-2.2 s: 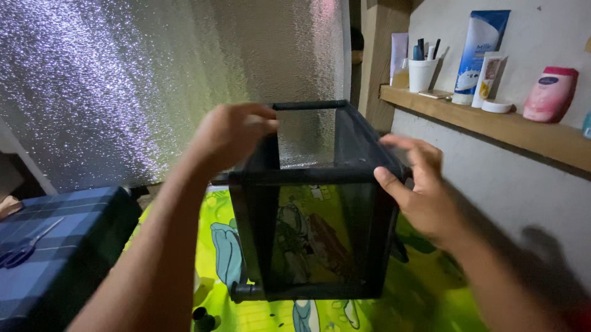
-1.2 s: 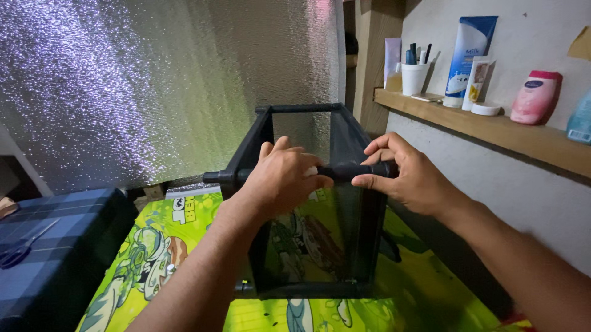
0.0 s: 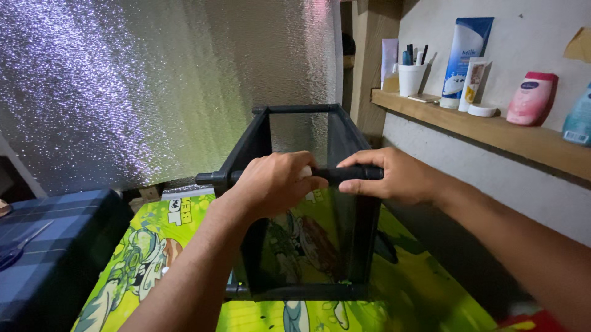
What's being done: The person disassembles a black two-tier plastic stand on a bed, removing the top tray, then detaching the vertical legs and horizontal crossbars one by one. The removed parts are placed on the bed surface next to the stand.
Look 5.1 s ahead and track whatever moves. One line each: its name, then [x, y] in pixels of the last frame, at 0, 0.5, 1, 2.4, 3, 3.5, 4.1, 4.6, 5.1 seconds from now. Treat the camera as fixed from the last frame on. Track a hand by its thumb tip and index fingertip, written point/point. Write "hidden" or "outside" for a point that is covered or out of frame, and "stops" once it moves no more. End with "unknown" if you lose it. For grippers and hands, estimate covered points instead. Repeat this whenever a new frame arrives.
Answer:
black plastic tube leg: [309, 174] [309, 175] [309, 174] [308, 174] [304, 175] [298, 175] stops
crumpled white tissue: [306, 172] [305, 172] [304, 171] [302, 167] [270, 186] [209, 184] [194, 177] [190, 176] [188, 176]
left hand: [324, 184]/[306, 175] [327, 183]/[309, 175] [325, 185]/[311, 174] [329, 180]/[307, 174] [292, 172]/[285, 176] [226, 168]/[218, 169] [210, 162]/[215, 182] [205, 160]/[211, 180] [205, 160]/[208, 178]
right hand: [346, 191]/[339, 172] [342, 187]/[339, 172] [350, 190]/[347, 174] [352, 192]/[351, 168] [364, 235]/[380, 235] [350, 184]/[370, 165] [225, 192]/[239, 172] [225, 189]/[242, 172] [222, 188]/[238, 164]

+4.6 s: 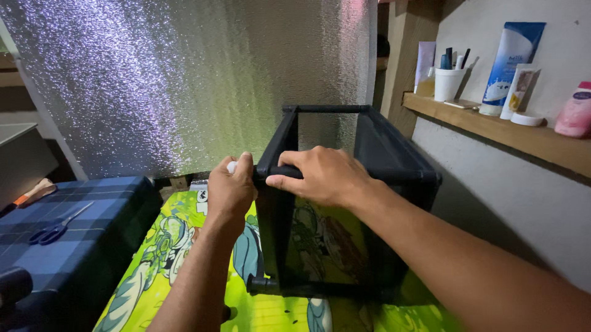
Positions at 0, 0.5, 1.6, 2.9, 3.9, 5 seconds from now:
black plastic tube leg: [337, 173] [338, 171] [337, 168] [341, 170] [341, 169] [291, 178]
crumpled white tissue: [232, 167] [230, 166] [255, 176] [258, 179] [257, 184] [218, 215]
left hand: [247, 153]/[250, 172] [247, 152]/[248, 170] [277, 172]/[274, 162] [269, 161]/[274, 162] [260, 150]/[271, 159] [229, 197]/[228, 184]
right hand: [270, 182]/[283, 167] [268, 180]/[282, 159] [376, 188]/[376, 176] [398, 179]/[396, 180] [412, 177]/[401, 177] [409, 190]/[412, 154]

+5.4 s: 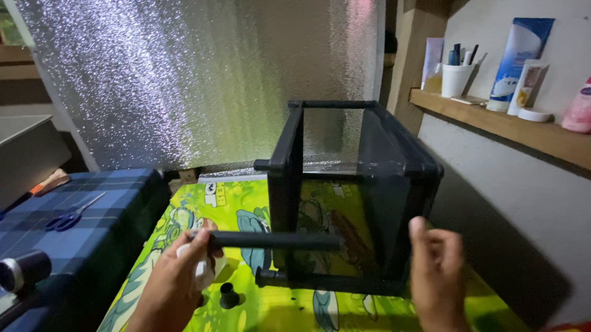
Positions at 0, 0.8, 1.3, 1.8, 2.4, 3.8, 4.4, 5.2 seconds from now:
black two-tier plastic stand: [344, 198] [344, 198] [344, 198] [352, 197] [349, 194] [368, 120] [370, 111] [373, 106]
black plastic tube leg: [272, 241] [251, 312] [246, 312] [277, 301] stops
black plastic tube leg: [340, 283] [340, 283] [340, 283] [340, 283] [340, 283] [359, 184] [365, 160] [369, 161]
black flared plastic foot: [266, 278] [266, 278] [266, 278] hidden hidden [264, 176] [265, 154] [263, 154]
crumpled white tissue: [201, 267] [187, 328] [171, 319] [262, 279] [280, 263] [283, 195] [285, 179] [284, 177]
left hand: [202, 233]/[216, 248] [195, 311]/[196, 319] [193, 315]/[166, 316] [286, 270]/[265, 269] [295, 255]/[277, 243] [282, 167]/[283, 172] [278, 142]/[283, 153] [282, 148]/[287, 156]
right hand: [411, 223]/[417, 240] [282, 317]/[286, 300] [317, 305]/[313, 293] [384, 292]/[408, 312] [398, 273]/[417, 296] [436, 148]/[426, 158] [428, 121]/[477, 118] [299, 167]/[311, 159]

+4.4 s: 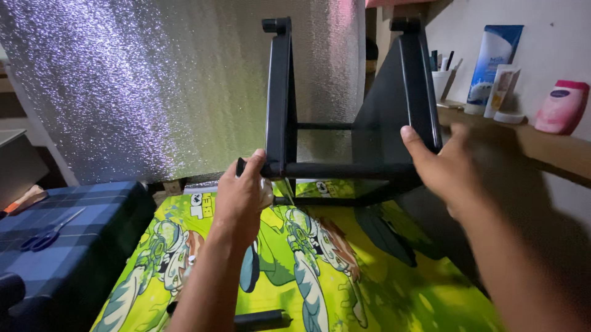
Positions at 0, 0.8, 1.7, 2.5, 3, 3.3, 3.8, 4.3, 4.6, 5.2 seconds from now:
black two-tier plastic stand: [349, 120] [351, 116] [349, 119] [343, 117] [340, 114] [342, 114] [339, 114] [339, 113] [337, 114] [333, 129]
black plastic tube leg: [344, 171] [348, 172] [343, 171] [346, 161] [351, 156] [351, 153] [348, 149] [323, 177] [336, 201] [287, 261]
black flared plastic foot: [241, 167] [240, 167] [240, 167] [235, 156] [235, 151] [233, 149] [232, 145] [238, 141] [240, 144] [225, 191]
crumpled white tissue: [266, 190] [265, 188] [266, 186] [263, 173] [282, 170] [277, 168] [277, 161] [272, 156] [280, 164] [251, 205]
left hand: [258, 152]/[264, 164] [262, 158]/[268, 166] [251, 148]/[260, 165] [238, 143]/[251, 157] [275, 138]/[267, 150] [270, 136]/[266, 151] [263, 132]/[264, 146] [263, 132]/[267, 144] [271, 137]/[271, 148] [252, 181]/[259, 197]
right hand: [407, 129]/[454, 125] [279, 178]/[293, 169] [291, 188]/[301, 161] [404, 173]/[401, 154] [399, 168]/[394, 154] [396, 167]/[399, 150] [394, 169]/[398, 152] [401, 161]/[386, 143] [393, 160]/[383, 130] [398, 150]/[398, 152]

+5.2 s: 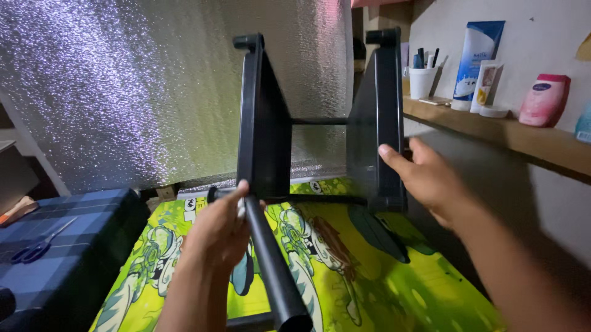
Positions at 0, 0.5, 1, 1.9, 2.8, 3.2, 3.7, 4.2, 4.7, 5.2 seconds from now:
black two-tier plastic stand: [321, 129] [324, 174] [324, 189] [327, 206] [328, 218] [318, 218] [320, 214] [321, 214] [321, 214] [332, 216]
black plastic tube leg: [275, 263] [235, 327] outside outside outside outside outside outside stops
black flared plastic foot: [215, 196] [214, 272] [216, 300] outside outside stops
crumpled white tissue: [241, 208] [240, 275] [235, 297] [236, 315] outside outside outside outside [231, 313] [247, 288]
left hand: [241, 184]/[249, 200] [247, 247]/[251, 268] [258, 275]/[255, 302] [261, 299]/[256, 320] outside/[192, 326] [159, 329]/outside outside [227, 304]/[218, 312] [250, 312]/[225, 295] [276, 262]/[256, 242]
right hand: [385, 147]/[385, 149] [381, 180]/[389, 206] [368, 205]/[383, 214] [362, 245]/[389, 264] [364, 307]/[396, 313] [362, 300]/[385, 320] [359, 294]/[403, 298] [334, 310]/[361, 329] [287, 303]/[322, 326] [377, 274]/[434, 319]

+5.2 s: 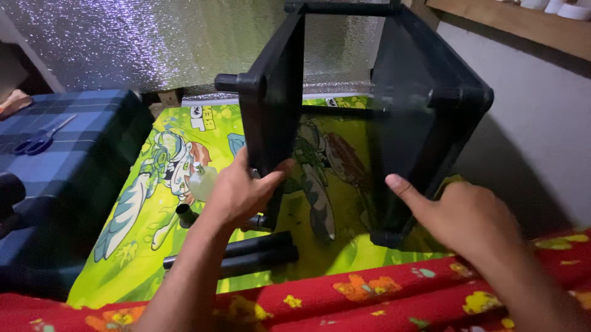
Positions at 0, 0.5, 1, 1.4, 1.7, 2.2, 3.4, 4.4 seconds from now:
black two-tier plastic stand: [356, 120] [367, 118] [382, 103] [395, 103] [395, 105] [393, 110] [398, 109] [399, 106]
black flared plastic foot: [251, 222] [251, 222] hidden hidden hidden [316, 219] [311, 219] [252, 225]
crumpled white tissue: [257, 189] [277, 163] [295, 167] [310, 170] [319, 172] hidden hidden hidden
left hand: [291, 163]/[268, 143] [306, 149]/[281, 145] [346, 149]/[303, 128] [366, 164]/[319, 144] [366, 189]/[301, 154] [311, 205]/[302, 185] [301, 226]/[306, 210] [262, 208]/[275, 185]
right hand: [397, 184]/[448, 230] [398, 171]/[409, 177] [426, 150]/[430, 141] [431, 151]/[446, 156] [415, 180]/[452, 186] [335, 212]/[377, 191] [331, 212]/[351, 219] [364, 137]/[388, 168]

